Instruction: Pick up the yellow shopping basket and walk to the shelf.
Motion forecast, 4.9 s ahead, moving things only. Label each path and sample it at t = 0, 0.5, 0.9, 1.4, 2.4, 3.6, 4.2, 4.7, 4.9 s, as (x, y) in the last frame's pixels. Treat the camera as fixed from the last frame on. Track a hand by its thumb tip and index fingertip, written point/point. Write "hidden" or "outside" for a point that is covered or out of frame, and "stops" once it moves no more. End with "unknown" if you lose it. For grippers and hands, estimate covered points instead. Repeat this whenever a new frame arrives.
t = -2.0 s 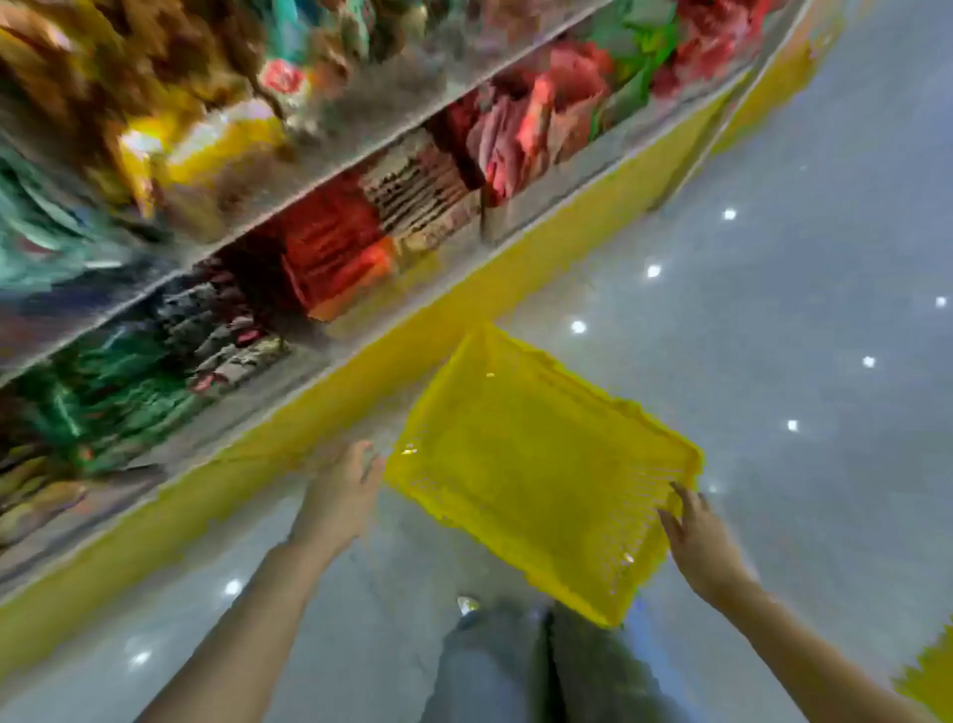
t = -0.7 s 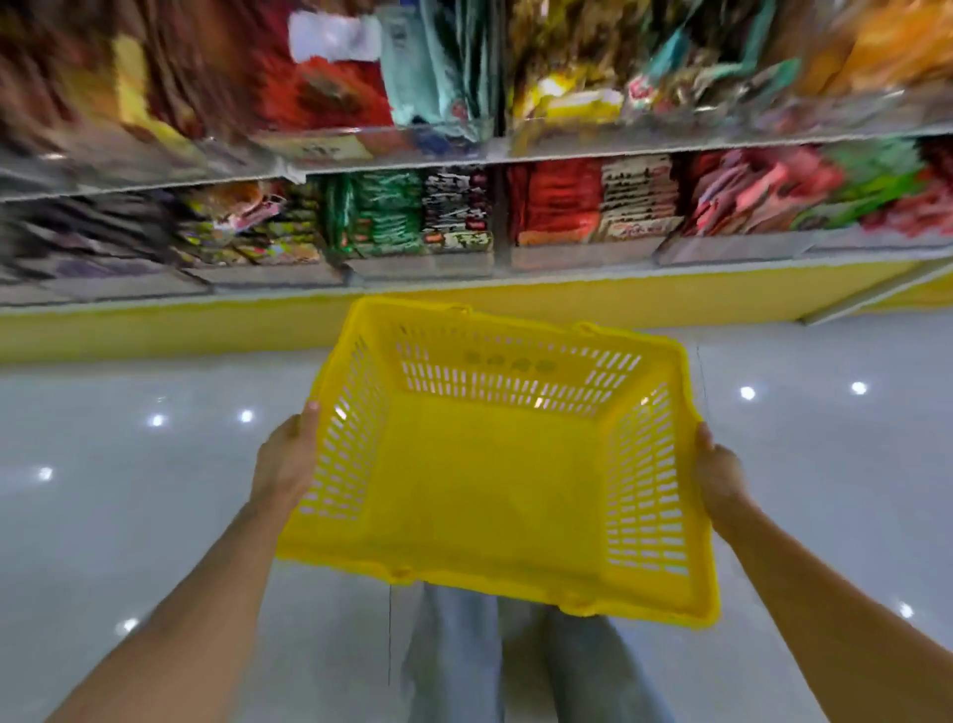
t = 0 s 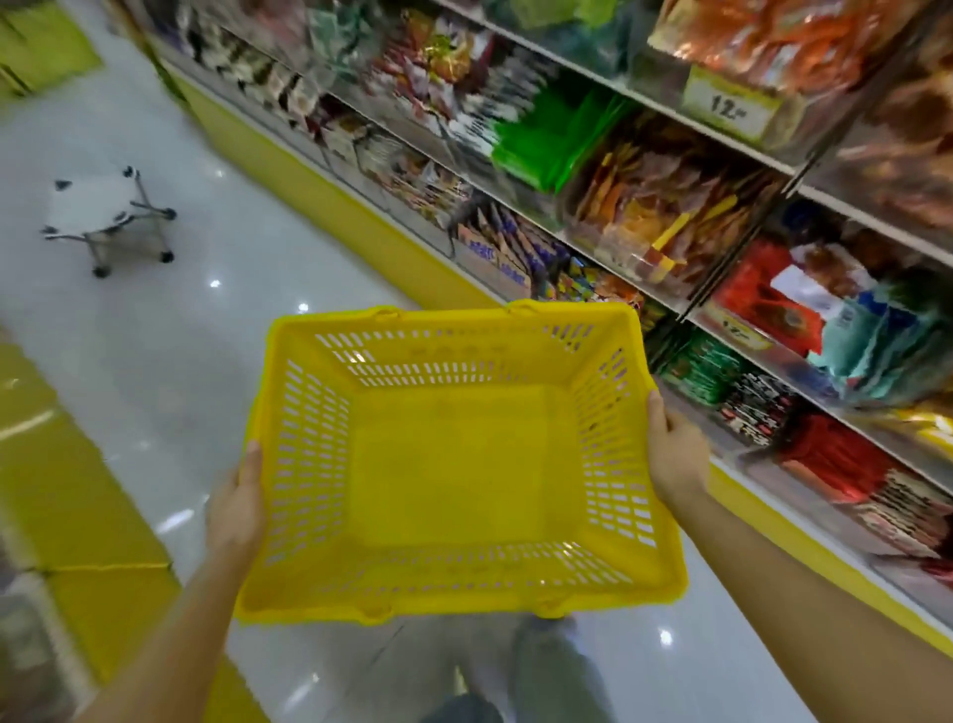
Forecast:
yellow plastic shopping basket: (459, 462) (359, 349) (258, 272) (181, 200) (29, 100) (45, 45) (77, 50) (98, 71) (104, 92)
left hand: (248, 444)/(263, 462) (139, 384)/(160, 406) (14, 287)/(68, 319) outside/(3, 230) outside outside outside outside outside
right hand: (651, 393)/(655, 444) (457, 180)/(466, 213) (311, 95)/(331, 121) (200, 19)/(231, 58) outside outside outside/(84, 0) outside/(103, 11) (108, 23)/(122, 44)

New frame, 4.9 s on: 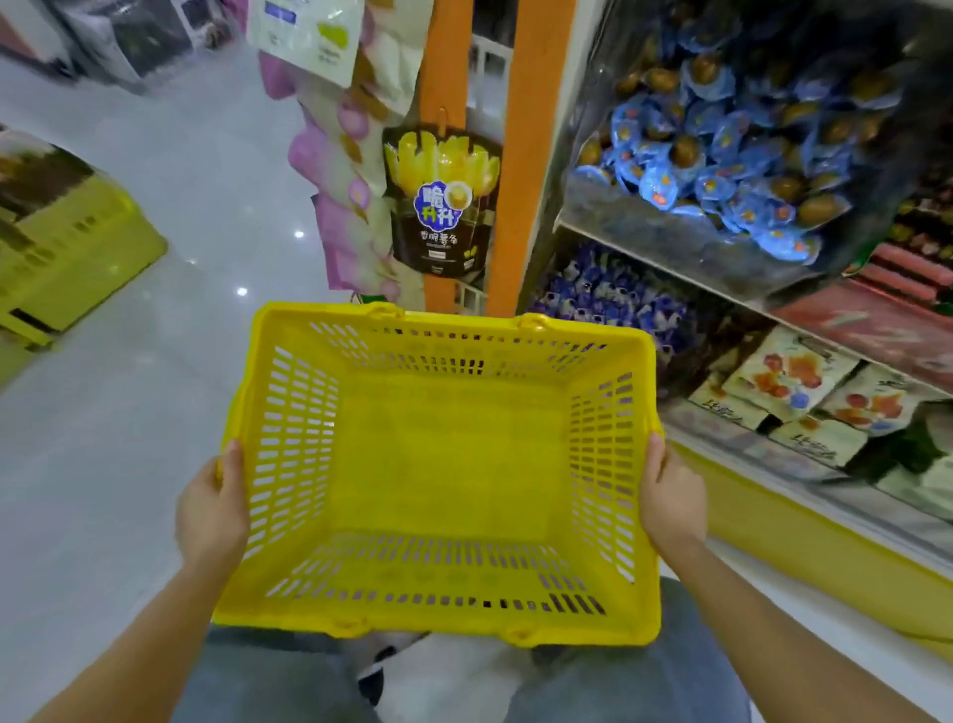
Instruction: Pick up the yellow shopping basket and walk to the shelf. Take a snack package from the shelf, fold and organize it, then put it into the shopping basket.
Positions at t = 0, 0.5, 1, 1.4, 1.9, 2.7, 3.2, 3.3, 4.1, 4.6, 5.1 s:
yellow plastic shopping basket: (444, 468) (406, 483) (437, 501) (471, 522) (478, 485) stops
blue and white cookie packet: hidden hidden hidden hidden (525, 355) (547, 309) (520, 385) (512, 397) (496, 434) (499, 405) (496, 433)
left hand: (227, 444)/(246, 480) (264, 478)/(272, 493) (327, 479)/(330, 492) (364, 480)/(361, 479) (421, 399)/(421, 379) (537, 348)/(553, 324) (510, 381)/(523, 383) (508, 397)/(513, 390) (495, 407)/(500, 414) (476, 387)/(481, 395) (496, 404)/(495, 415)
right hand: (655, 436)/(648, 456) (544, 444)/(542, 460) (566, 468)/(568, 474) (599, 518)/(603, 522) (573, 422)/(574, 401) (546, 285)/(544, 291) (533, 356)/(527, 366) (526, 371)/(517, 379) (497, 416)/(498, 418) (501, 432)/(508, 406) (496, 414)/(499, 415)

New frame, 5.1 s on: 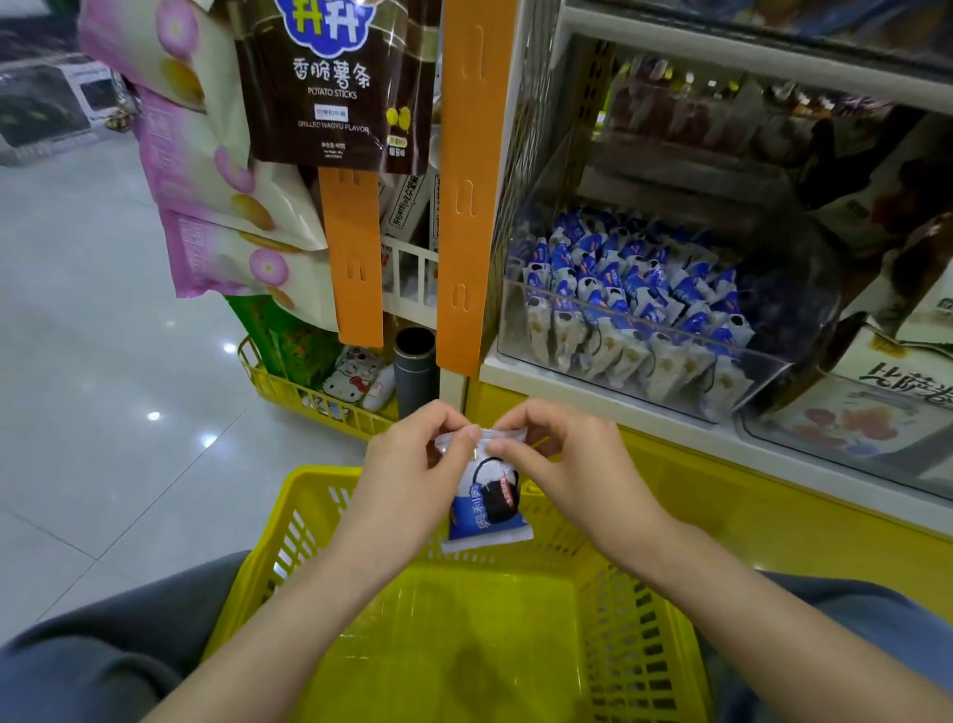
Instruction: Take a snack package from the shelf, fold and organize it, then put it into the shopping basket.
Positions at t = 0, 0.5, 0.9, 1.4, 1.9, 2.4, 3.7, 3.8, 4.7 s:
blue and white cookie packet: (482, 490) (509, 451) (471, 430) (487, 435) (493, 437) (480, 436) (496, 439) (496, 440) (485, 422)
left hand: (477, 422)/(478, 445) (517, 457)/(506, 411) (470, 412)/(489, 399) (469, 433)/(488, 402) (480, 423)/(474, 378) (485, 428)/(491, 396) (483, 442)/(479, 423) (481, 445)/(479, 428) (471, 397)/(490, 414)
right hand: (481, 441)/(486, 442) (526, 389)/(522, 409) (486, 427)/(505, 384) (498, 421)/(495, 409) (510, 402)/(493, 393) (497, 427)/(480, 430) (481, 448)/(492, 436) (484, 446)/(497, 436) (500, 414)/(492, 409)

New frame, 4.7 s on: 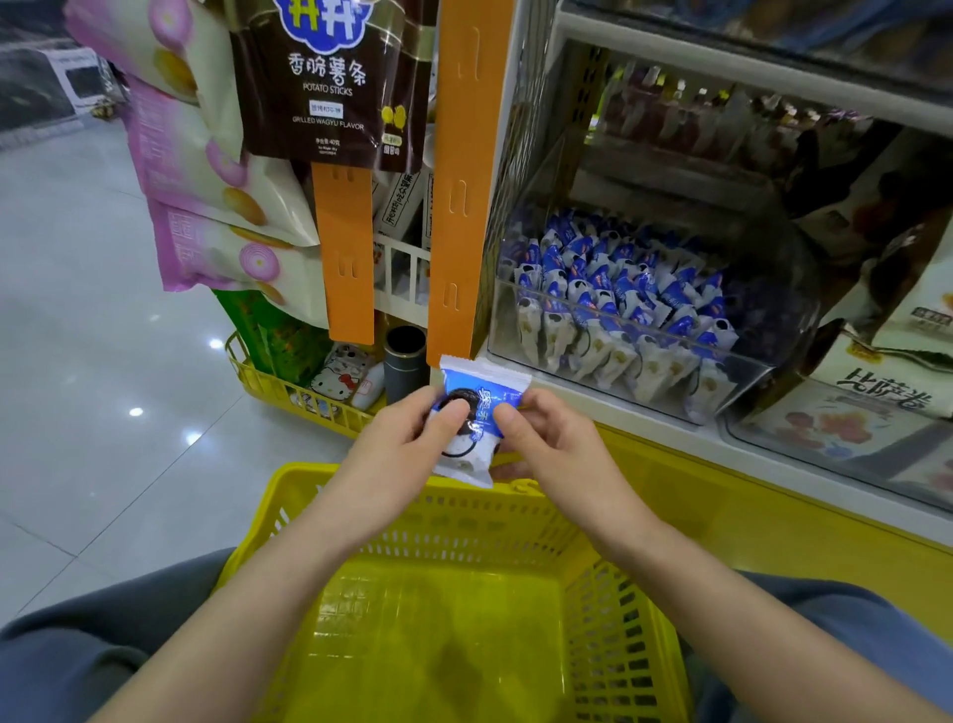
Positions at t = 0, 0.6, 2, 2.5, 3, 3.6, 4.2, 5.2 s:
blue and white cookie packet: (475, 420) (441, 335) (473, 395) (551, 364) (533, 269) (522, 314) stops
blue and white cookie packet: hidden hidden (479, 459) (473, 448) (449, 384) (456, 372) (490, 431) (505, 469)
left hand: (461, 394)/(480, 412) (442, 345)/(449, 339) (480, 407)/(495, 405) (493, 413)/(490, 407) (440, 358)/(442, 349) (442, 343)/(444, 336) (490, 425)/(484, 405) (508, 455)/(505, 445)
right hand: (490, 412)/(482, 407) (540, 230)/(539, 258) (521, 395)/(520, 392) (564, 343)/(549, 361) (535, 247)/(546, 252) (505, 289)/(520, 290) (504, 387)/(498, 391) (529, 420)/(530, 430)

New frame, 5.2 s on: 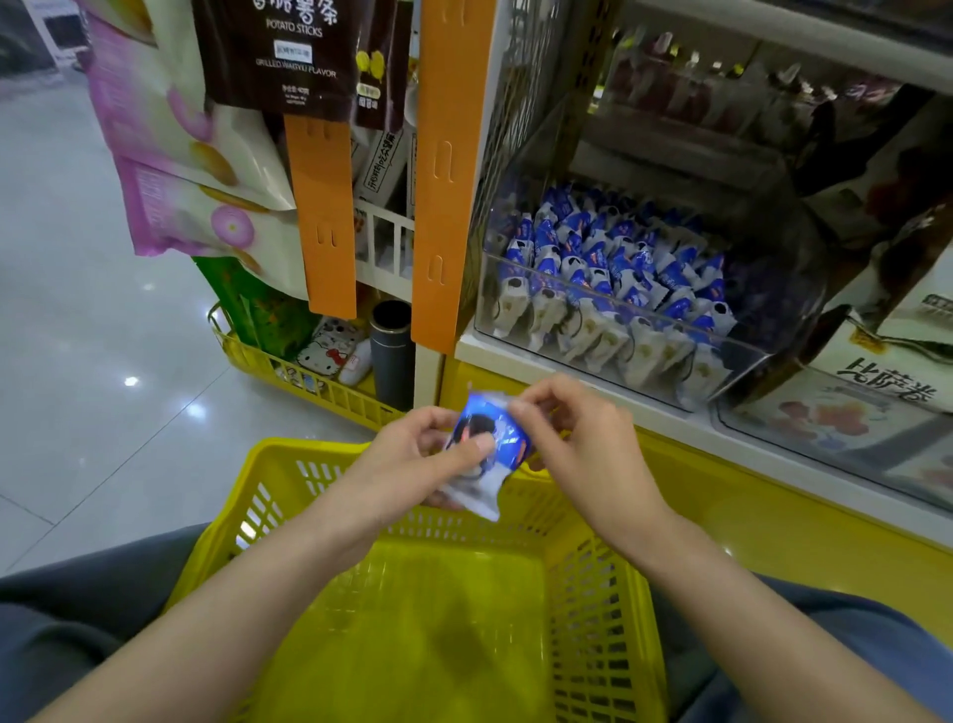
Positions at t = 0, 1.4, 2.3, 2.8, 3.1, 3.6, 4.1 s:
blue and white cookie packet: (484, 453) (487, 458) (470, 415) (454, 408) (478, 414) (488, 435) (490, 433)
left hand: (487, 438)/(486, 427) (489, 446)/(493, 426) (455, 410)/(477, 387) (438, 393)/(441, 357) (446, 396)/(445, 387) (468, 419)/(479, 411) (469, 421)/(478, 421)
right hand: (510, 402)/(511, 414) (507, 399)/(504, 423) (489, 407)/(479, 391) (478, 429)/(483, 381) (477, 423)/(492, 374) (460, 427)/(476, 387) (480, 414)/(474, 385)

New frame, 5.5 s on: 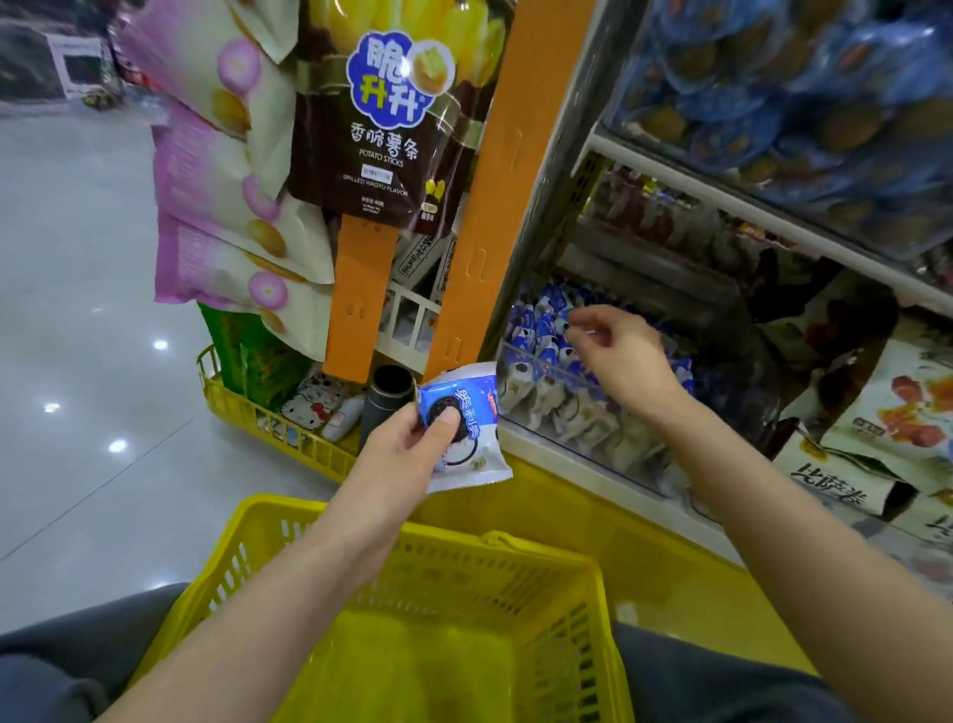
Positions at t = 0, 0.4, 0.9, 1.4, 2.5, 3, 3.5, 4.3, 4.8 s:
blue and white cookie packet: (462, 426) (457, 419) (476, 413) (497, 466) (547, 381) stops
blue and white cookie packet: hidden (552, 352) (542, 399) hidden (453, 417) (470, 450) (480, 517) (500, 472) (490, 521)
left hand: (454, 404)/(471, 402) (451, 399)/(466, 411) (464, 415)/(481, 408) (497, 462)/(505, 459) (455, 416)/(447, 398) (477, 452)/(469, 440) (483, 478)/(488, 478) (483, 477)/(472, 459) (471, 473)/(479, 489)
right hand: (571, 324)/(567, 311) (553, 338)/(555, 353) (564, 361)/(561, 368) (512, 436)/(497, 422) (541, 353)/(553, 357) (556, 336)/(542, 327) (491, 480)/(487, 483) (535, 457)/(532, 466) (479, 490)/(478, 472)

